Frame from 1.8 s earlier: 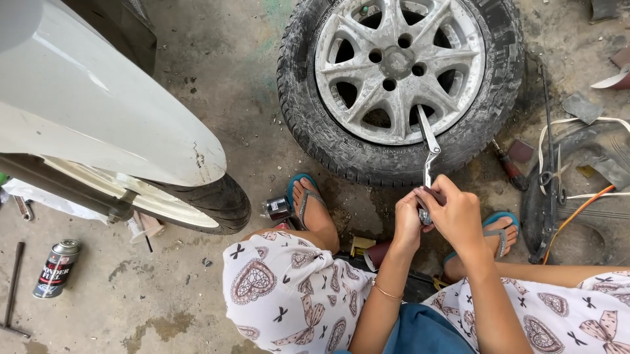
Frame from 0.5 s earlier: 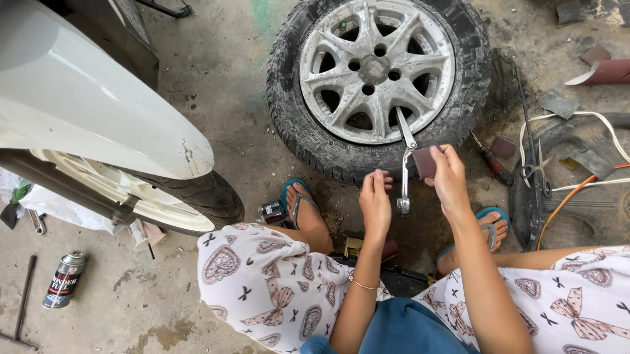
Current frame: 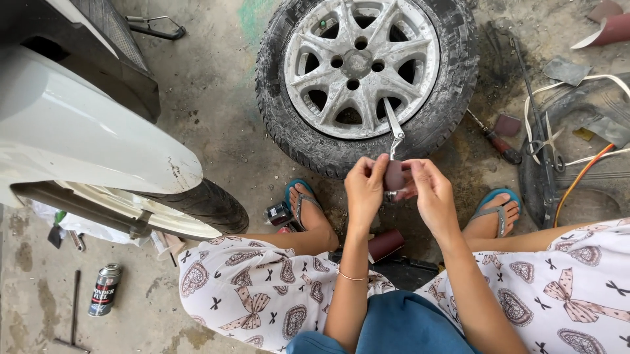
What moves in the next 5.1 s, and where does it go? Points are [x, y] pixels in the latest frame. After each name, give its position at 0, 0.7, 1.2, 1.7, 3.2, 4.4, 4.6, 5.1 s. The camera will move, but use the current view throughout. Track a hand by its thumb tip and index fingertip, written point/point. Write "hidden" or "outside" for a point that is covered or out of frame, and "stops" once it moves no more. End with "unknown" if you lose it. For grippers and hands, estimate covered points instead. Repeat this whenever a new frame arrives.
small maroon sandpaper piece: [395, 176] [399, 170] [398, 165] [395, 158] [396, 155] [396, 158] [389, 132] [404, 181]
left hand: [384, 156]/[381, 173] [410, 155]/[385, 173] [404, 145]/[375, 168] [404, 141]/[378, 162] [405, 135]/[382, 162] [405, 139]/[380, 166] [395, 110]/[372, 140] [396, 158]/[387, 176]
right hand: [416, 162]/[400, 166] [405, 184]/[393, 204] [396, 186]/[384, 207] [400, 185]/[385, 201] [396, 204]/[405, 184] [384, 210]/[380, 185] [397, 185]/[396, 183] [404, 159]/[399, 177]

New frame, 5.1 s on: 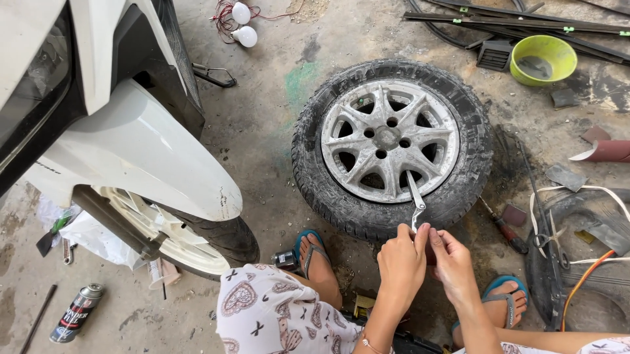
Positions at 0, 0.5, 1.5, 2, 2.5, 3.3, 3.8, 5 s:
small maroon sandpaper piece: [430, 250] [427, 240] [419, 228] [419, 242] [420, 222] [427, 229] [418, 243] [406, 247]
left hand: [426, 227]/[413, 242] [441, 272]/[411, 248] [419, 260]/[412, 247] [420, 260]/[413, 250] [419, 262]/[412, 247] [420, 263]/[414, 250] [419, 264]/[411, 252] [422, 266]/[418, 261]
right hand: [432, 230]/[425, 245] [411, 242]/[427, 249] [408, 226]/[423, 238] [407, 238]/[428, 253] [413, 217]/[429, 236] [416, 224]/[425, 233] [408, 240]/[419, 250] [401, 241]/[418, 247]

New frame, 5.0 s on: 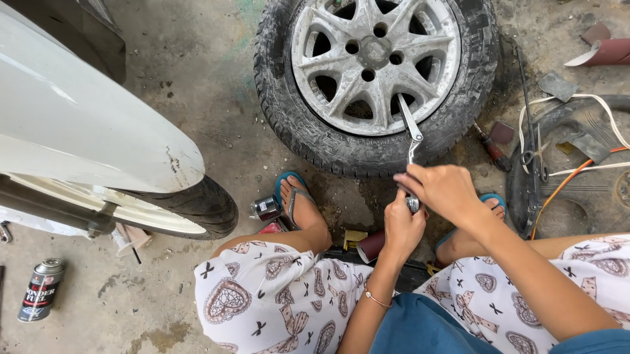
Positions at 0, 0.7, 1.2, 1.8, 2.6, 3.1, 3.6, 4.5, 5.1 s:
small maroon sandpaper piece: [405, 185] [402, 185] [404, 187] [400, 183] [400, 172] [398, 183] [401, 166] [434, 190] [439, 172]
left hand: [420, 202]/[416, 198] [419, 203]/[416, 196] [422, 199]/[421, 198] [421, 200]/[421, 192] [427, 194]/[411, 175] [423, 197]/[419, 185] [421, 197]/[411, 177] [416, 181]/[419, 184] [407, 173]/[419, 184]
right hand: [400, 180]/[417, 183] [398, 181]/[417, 184] [402, 185]/[420, 186] [397, 181]/[414, 183] [400, 168]/[418, 171] [398, 181]/[415, 184] [399, 164]/[417, 168] [437, 179]/[430, 190] [428, 165]/[427, 167]

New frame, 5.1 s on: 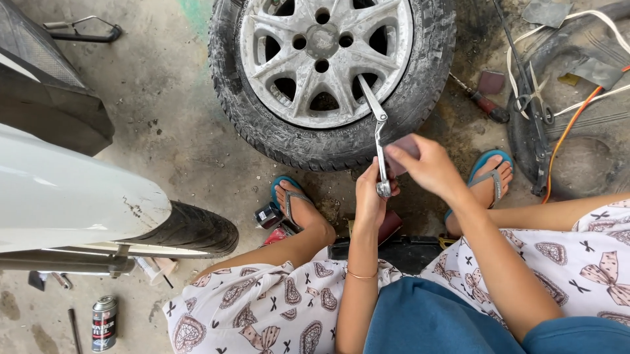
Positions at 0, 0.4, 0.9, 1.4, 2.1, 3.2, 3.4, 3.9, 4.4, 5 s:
small maroon sandpaper piece: [402, 153] [384, 145] [392, 162] [388, 151] [378, 147] [390, 163] [383, 147] [389, 162] [385, 150] [428, 173]
right hand: [386, 150]/[392, 150] [373, 146]/[390, 151] [379, 157]/[395, 169] [370, 148]/[391, 156] [366, 140]/[383, 150] [374, 156]/[391, 168] [371, 139]/[386, 154] [375, 156]/[392, 171] [369, 144]/[388, 158] [418, 158]/[436, 175]

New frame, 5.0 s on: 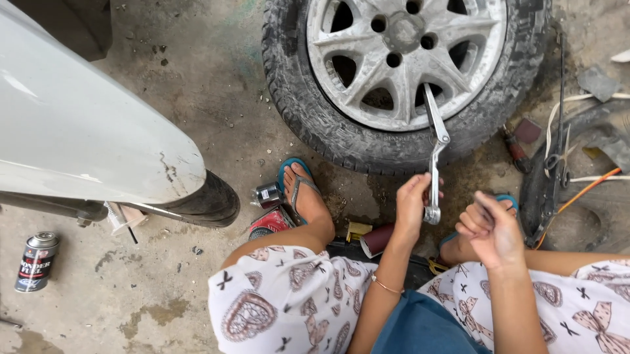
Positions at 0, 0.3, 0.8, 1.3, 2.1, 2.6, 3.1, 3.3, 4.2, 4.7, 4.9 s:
small maroon sandpaper piece: [484, 212] [503, 222] [508, 231] [507, 223] [447, 182] [440, 178] [443, 162] [444, 196] [442, 192] [443, 193] [439, 161]
chrome kick-start lever: [438, 148] [439, 149] [467, 153] [467, 153] [438, 147] stops
left hand: [429, 174]/[439, 180] [445, 191]/[437, 174] [444, 197]/[433, 161] [461, 194]/[439, 161] [423, 184]/[434, 208] [426, 184]/[434, 205] [426, 178]/[438, 207] stops
right hand: [477, 194]/[494, 218] [499, 205]/[510, 229] [508, 215]/[517, 236] [508, 208]/[511, 236] [431, 174]/[444, 192] [429, 171]/[442, 179] [426, 155]/[441, 172] [425, 182]/[441, 198] [427, 184]/[443, 202] [427, 185]/[445, 197] [424, 153]/[441, 168]

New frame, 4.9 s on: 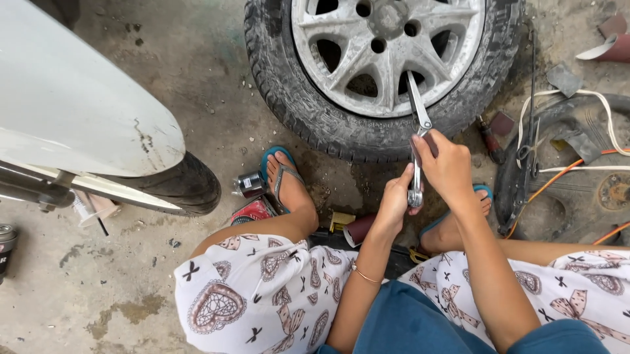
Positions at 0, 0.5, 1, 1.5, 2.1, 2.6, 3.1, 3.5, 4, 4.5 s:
small maroon sandpaper piece: [425, 148] [425, 159] [426, 173] [423, 180] [427, 144] [425, 139] [425, 144] [429, 138] [427, 144] [432, 173]
right hand: [411, 140]/[426, 155] [412, 155]/[428, 165] [412, 168]/[426, 181] [411, 174]/[423, 183] [414, 140]/[429, 155] [415, 133]/[425, 146] [411, 137]/[425, 153] [414, 134]/[426, 146] [412, 142]/[421, 146] [420, 166]/[428, 169]

